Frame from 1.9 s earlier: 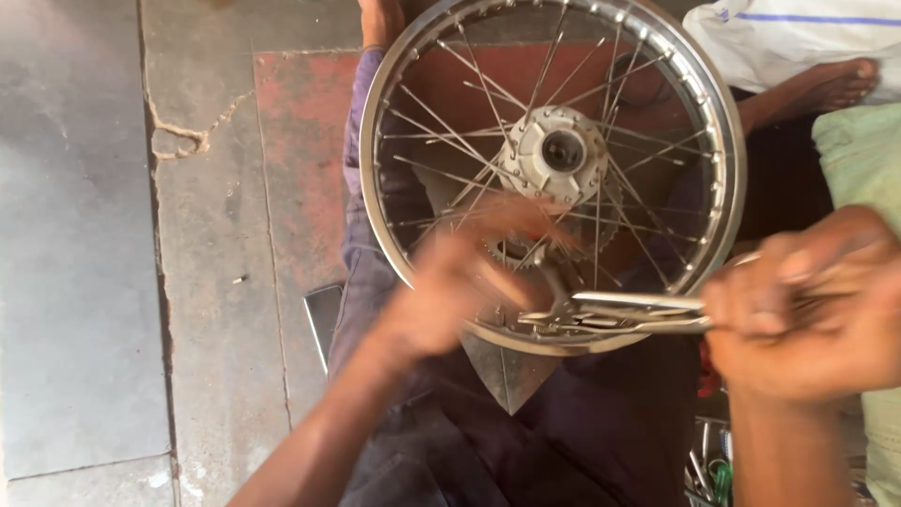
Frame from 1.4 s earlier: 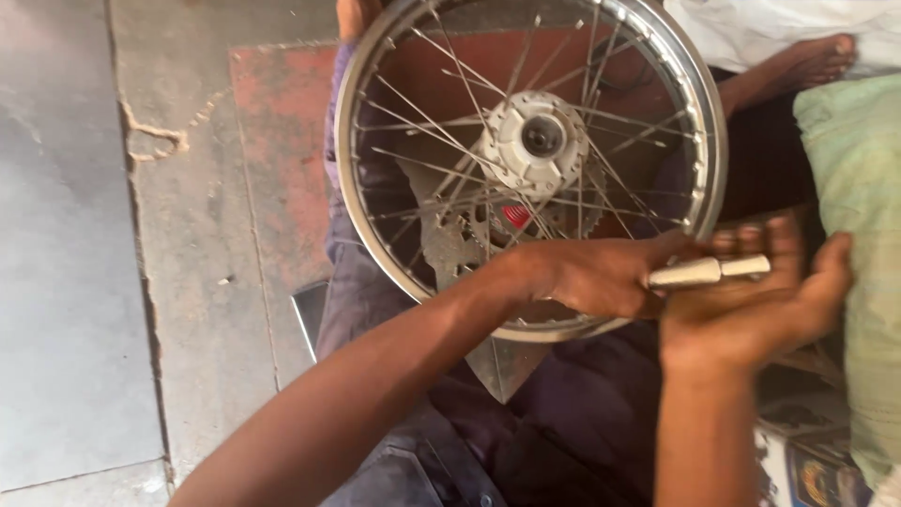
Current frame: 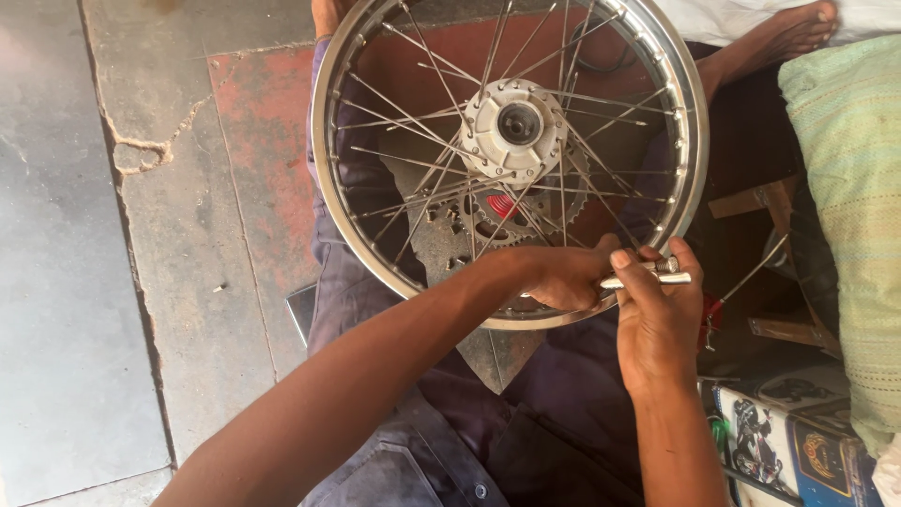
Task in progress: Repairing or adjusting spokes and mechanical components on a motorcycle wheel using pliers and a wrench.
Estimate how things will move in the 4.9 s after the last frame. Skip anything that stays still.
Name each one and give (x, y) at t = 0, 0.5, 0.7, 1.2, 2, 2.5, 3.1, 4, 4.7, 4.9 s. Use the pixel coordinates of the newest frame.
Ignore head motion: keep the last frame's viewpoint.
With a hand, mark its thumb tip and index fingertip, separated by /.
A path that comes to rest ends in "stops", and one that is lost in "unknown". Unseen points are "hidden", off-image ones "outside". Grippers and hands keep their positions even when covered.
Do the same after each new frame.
steel locking pliers: (598, 284) (596, 285) (596, 285) (583, 286) (397, 285) (621, 298) (742, 276) (718, 232) stops
left hand: (597, 306)/(623, 264) (597, 308)/(617, 272) (601, 310)/(612, 268) (622, 294)/(598, 291) (394, 288)/(414, 273) (656, 328)/(667, 273) (802, 295)/(812, 194) (733, 275)/(726, 232) (730, 281)/(729, 240) (731, 280)/(732, 240)
right hand: (626, 261)/(669, 235) (622, 257)/(658, 236) (621, 257)/(659, 238) (617, 256)/(662, 247) (323, 295)/(347, 225) (695, 285)/(740, 243) (822, 277)/outside (809, 175)/(823, 148) (808, 189)/(822, 162) (807, 188)/(824, 159)

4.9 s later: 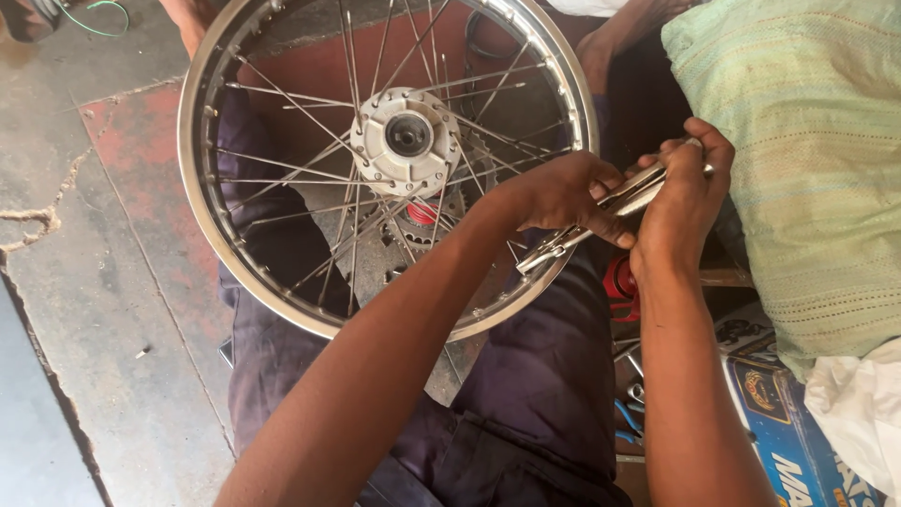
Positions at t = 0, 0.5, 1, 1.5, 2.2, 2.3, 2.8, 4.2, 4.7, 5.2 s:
spoked motorcycle wheel: (393, 146) (393, 146) (393, 146) (392, 146) (418, 155) (418, 151) (414, 145) (408, 150) (373, 174) (373, 174)
steel locking pliers: (608, 210) (611, 209) (595, 224) (595, 232) (501, 338) (483, 344) (348, 381) (273, 289) (357, 326) (465, 331)
left hand: (627, 251)/(626, 209) (620, 252)/(625, 201) (602, 259)/(613, 210) (521, 286)/(494, 237) (268, 268)/(309, 282) (252, 254)/(281, 274) (200, 257)/(278, 268) (218, 267)/(279, 268) (323, 323)/(215, 274) (472, 329)/(442, 302)
right hand: (676, 152)/(687, 121) (677, 149)/(687, 117) (670, 130)/(659, 141) (666, 147)/(656, 165) (644, 304)/(581, 305) (611, 322)/(555, 346) (348, 366)/(356, 388) (151, 240)/(233, 253) (452, 292)/(464, 341) (571, 312)/(522, 307)

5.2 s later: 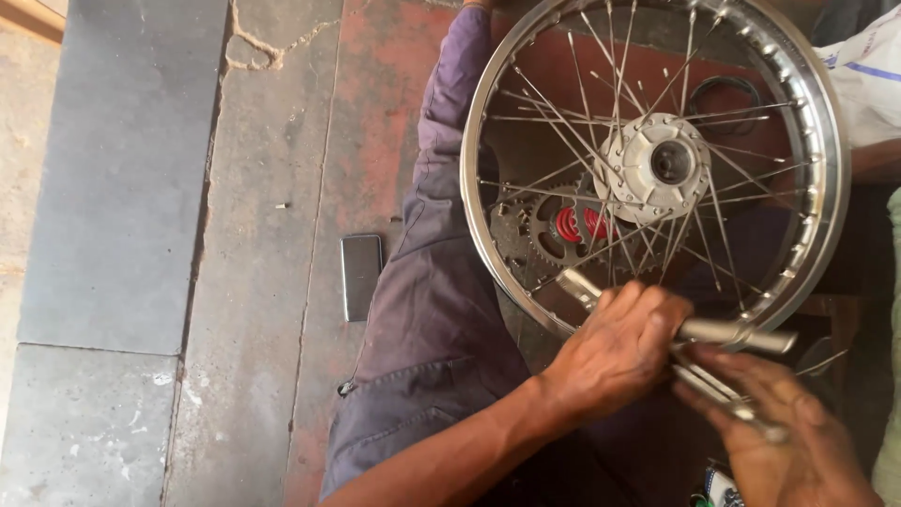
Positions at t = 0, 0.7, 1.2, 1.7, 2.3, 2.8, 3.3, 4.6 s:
steel locking pliers: (664, 345) (634, 358) stops
left hand: (671, 346)/(674, 309) (635, 356)/(635, 346) (633, 352)/(641, 338) (634, 351)/(643, 340) (641, 360)/(646, 347) (641, 364)/(646, 352) stops
right hand: (812, 384)/(723, 354) (684, 374)/(671, 354) (703, 378)/(696, 369) (709, 401)/(705, 426) (695, 388)/(694, 362) (666, 407)/(693, 365) (658, 403)/(674, 362) (652, 409)/(667, 376)

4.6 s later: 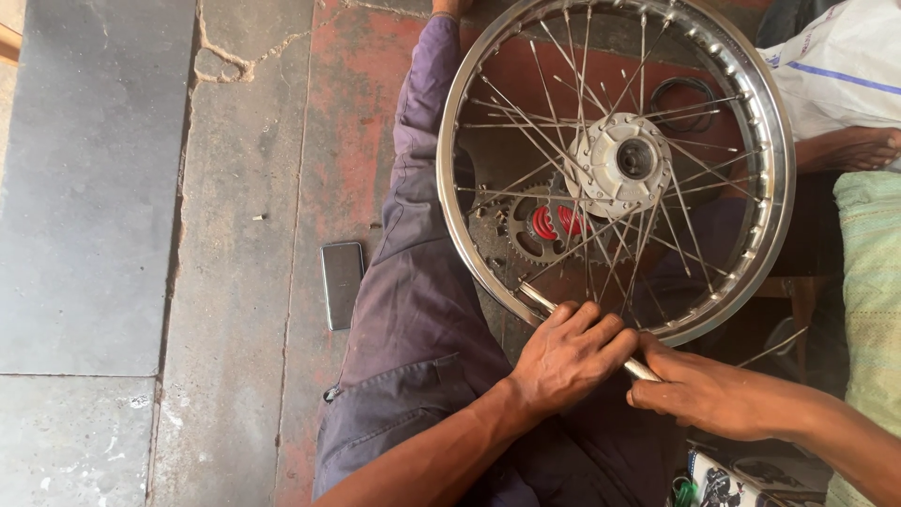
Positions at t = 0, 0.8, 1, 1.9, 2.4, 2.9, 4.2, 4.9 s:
steel locking pliers: (605, 344) (600, 343) (601, 350) (601, 349) (600, 347) (601, 348) (613, 349) (639, 350)
left hand: (615, 351)/(619, 343) (617, 357)/(626, 341) (612, 356)/(635, 325) (618, 354)/(625, 335) (611, 358)/(609, 346) (613, 354)/(618, 337) (648, 380)/(638, 376) (710, 396)/(687, 401)
right hand: (625, 390)/(638, 359) (618, 400)/(639, 359) (619, 400)/(646, 379) (639, 386)/(651, 383) (630, 386)/(642, 382) (603, 389)/(640, 386) (673, 412)/(679, 393) (714, 368)/(675, 373)

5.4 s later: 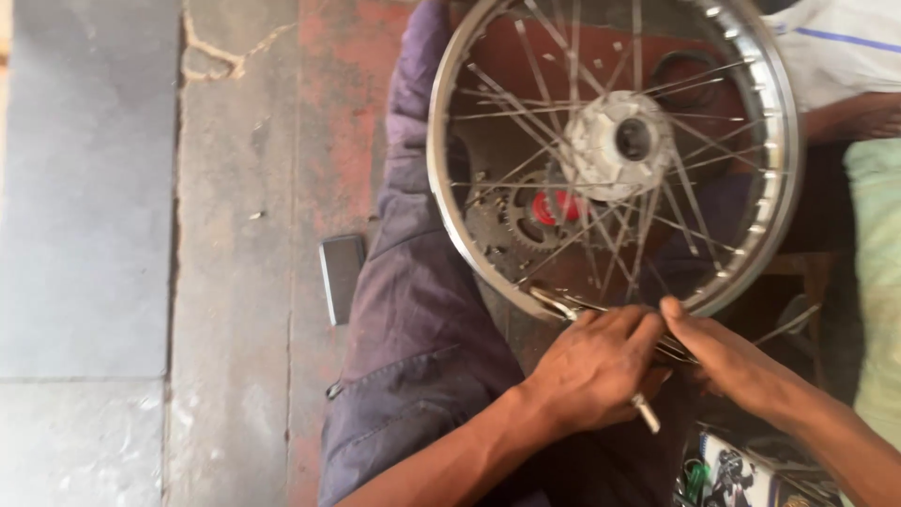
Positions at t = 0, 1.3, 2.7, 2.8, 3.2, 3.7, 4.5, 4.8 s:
steel locking pliers: (619, 345) (600, 335) (604, 342) stops
left hand: (662, 374)/(659, 328) (664, 385)/(647, 343) (636, 419)/(639, 346) (635, 407)/(638, 350) (637, 388)/(635, 353) (638, 381)/(633, 349) (641, 388)/(624, 375) (648, 390)/(628, 375)
right hand: (681, 305)/(667, 337) (674, 343)/(639, 357) (647, 383)/(638, 376) (645, 379)/(654, 380) (652, 394)/(661, 357) (657, 384)/(661, 353) (641, 370)/(652, 381) (656, 365)/(661, 382)

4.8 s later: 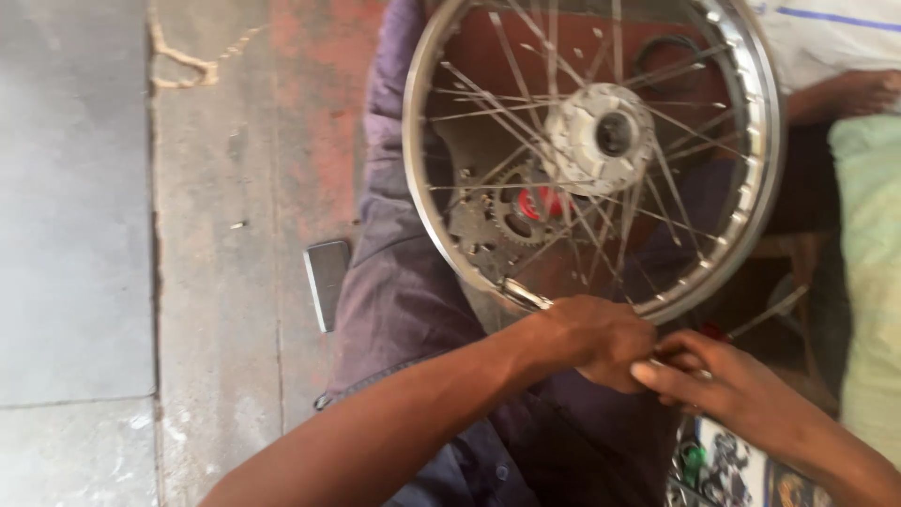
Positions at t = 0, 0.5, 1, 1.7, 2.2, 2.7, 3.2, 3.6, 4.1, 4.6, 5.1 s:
steel locking pliers: (600, 335) (600, 340) (603, 341) (595, 356) (594, 356) (588, 354) (598, 356) (593, 355) (589, 346) stops
left hand: (643, 384)/(624, 369) (632, 376)/(612, 371) (643, 380)/(613, 370) (613, 395)/(599, 383) (618, 393)/(609, 381) (605, 400)/(604, 392) (630, 397)/(601, 387) (627, 395)/(600, 381) (615, 388)/(594, 378) (608, 384)/(602, 377) (592, 373)/(592, 371)
right hand: (652, 358)/(658, 374) (679, 392)/(665, 402) (670, 404)/(675, 373) (631, 409)/(652, 419) (634, 406)/(640, 407) (650, 383)/(639, 413) (668, 400)/(686, 441) (694, 424)/(680, 397) (665, 386)/(666, 422) (687, 389)/(666, 392) (603, 404)/(631, 389)

